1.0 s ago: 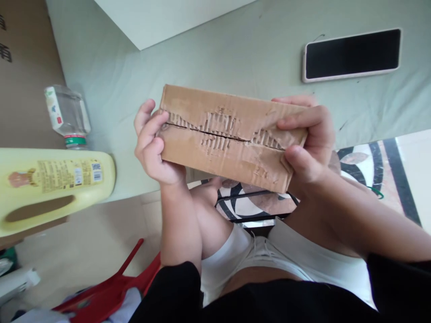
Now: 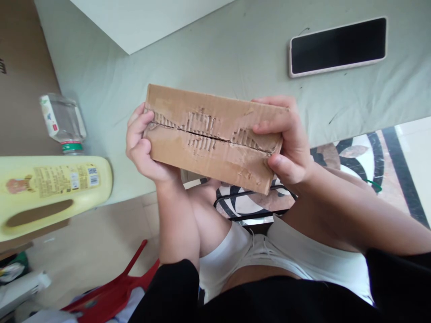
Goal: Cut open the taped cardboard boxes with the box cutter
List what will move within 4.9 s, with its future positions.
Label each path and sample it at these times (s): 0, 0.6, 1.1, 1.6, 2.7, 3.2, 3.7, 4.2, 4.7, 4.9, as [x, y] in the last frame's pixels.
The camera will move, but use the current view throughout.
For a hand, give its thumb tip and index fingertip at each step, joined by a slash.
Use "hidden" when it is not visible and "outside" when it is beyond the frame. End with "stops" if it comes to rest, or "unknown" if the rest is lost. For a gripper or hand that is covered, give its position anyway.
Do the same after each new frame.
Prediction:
brown cardboard box with torn flaps: [210, 137] [208, 140] [192, 117] [130, 45] [209, 50] [187, 64] [187, 69] [202, 72] [204, 71] [200, 72]
white box cutter: hidden hidden hidden [268, 119] [268, 119] [268, 119] [272, 102] [297, 72] [346, 137] [286, 158]
left hand: [141, 141]/[150, 119] [134, 143]/[148, 123] [108, 134]/[124, 118] [146, 121]/[159, 107] [195, 128]/[203, 137] [157, 136]/[165, 110] [177, 137]/[179, 116] [213, 146]/[194, 121] [220, 156]/[200, 122] [219, 156]/[197, 122]
right hand: [267, 168]/[249, 132] [263, 168]/[242, 136] [263, 137]/[249, 102] [232, 176]/[217, 125] [251, 146]/[246, 83] [243, 145]/[226, 118] [265, 109]/[269, 106] [298, 66]/[296, 49] [255, 131]/[279, 116] [241, 142]/[258, 139]

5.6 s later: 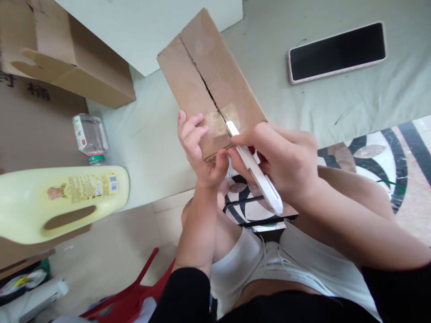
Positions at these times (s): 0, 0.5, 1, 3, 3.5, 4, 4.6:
brown cardboard box with torn flaps: [211, 85] [212, 84] [213, 85] [219, 84] [204, 82] [194, 81] [211, 85]
white box cutter: [255, 169] [257, 173] [262, 175] [306, 184] [307, 195] [299, 118] [260, 125]
left hand: [227, 158]/[208, 129] [226, 158]/[210, 130] [227, 160]/[210, 131] [227, 157]/[217, 133] unknown
right hand: [235, 148]/[243, 152] [234, 150]/[245, 156] [239, 155]/[249, 159] [250, 156]/[266, 160] [245, 181]/[252, 171] [280, 117]/[277, 98] [267, 123]/[251, 113]

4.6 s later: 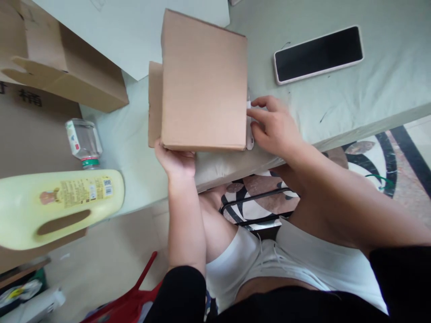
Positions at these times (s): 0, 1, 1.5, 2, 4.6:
brown cardboard box with torn flaps: [201, 88] [202, 90] [211, 97] [204, 122] hidden
white box cutter: [250, 126] [242, 138] stops
left hand: [160, 131]/[170, 121] [156, 135]/[167, 130] [169, 133]/[175, 137] [146, 132]/[159, 126] [130, 134]/[152, 139]
right hand: [256, 123]/[241, 114] [237, 133]/[247, 113] [283, 87]/[283, 114] [294, 80]/[279, 108] outside

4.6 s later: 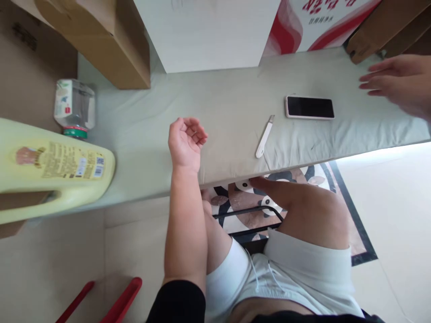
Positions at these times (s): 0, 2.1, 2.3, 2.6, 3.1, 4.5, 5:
brown cardboard box with notched flaps: [104, 40] [228, 137] [224, 128] [236, 119] [231, 130] [218, 134] [171, 92]
left hand: [175, 112]/[195, 123] [191, 115]/[196, 107] [193, 114]/[196, 118] [213, 114]/[194, 121] [210, 118]/[205, 128] [237, 120]/[215, 104] [217, 127]/[217, 124]
right hand: [351, 80]/[348, 79] [310, 144]/[328, 111] [297, 140]/[292, 131] [304, 139]/[329, 110] [328, 147]/[304, 136] [322, 142]/[307, 116] [302, 166]/[279, 138]

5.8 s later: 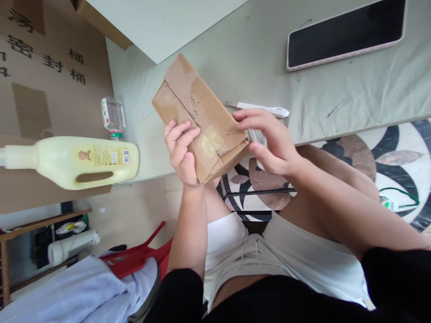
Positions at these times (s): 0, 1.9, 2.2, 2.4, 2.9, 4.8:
white box cutter: [261, 109] [337, 84] [342, 106] [344, 114] [348, 128] [289, 95]
brown cardboard box with notched flaps: [200, 119] [238, 81] [237, 83] [238, 82] [236, 83] [204, 101]
left hand: [186, 153]/[199, 130] [226, 131]/[248, 112] [225, 132]/[244, 113] [226, 133]/[245, 114] [227, 132]/[244, 115] [172, 145]/[164, 140]

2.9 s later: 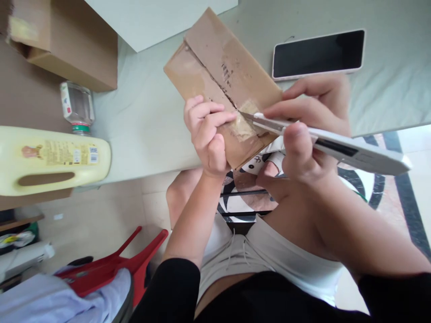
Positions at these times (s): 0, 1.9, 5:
white box cutter: [327, 144] [273, 105] [270, 106]
brown cardboard box with notched flaps: [226, 88] [191, 102] [213, 168]
left hand: [214, 137]/[232, 121] [152, 146]/[143, 139] [162, 159]/[172, 155]
right hand: [295, 127]/[264, 119] [270, 124]/[272, 106] [231, 140]/[234, 144]

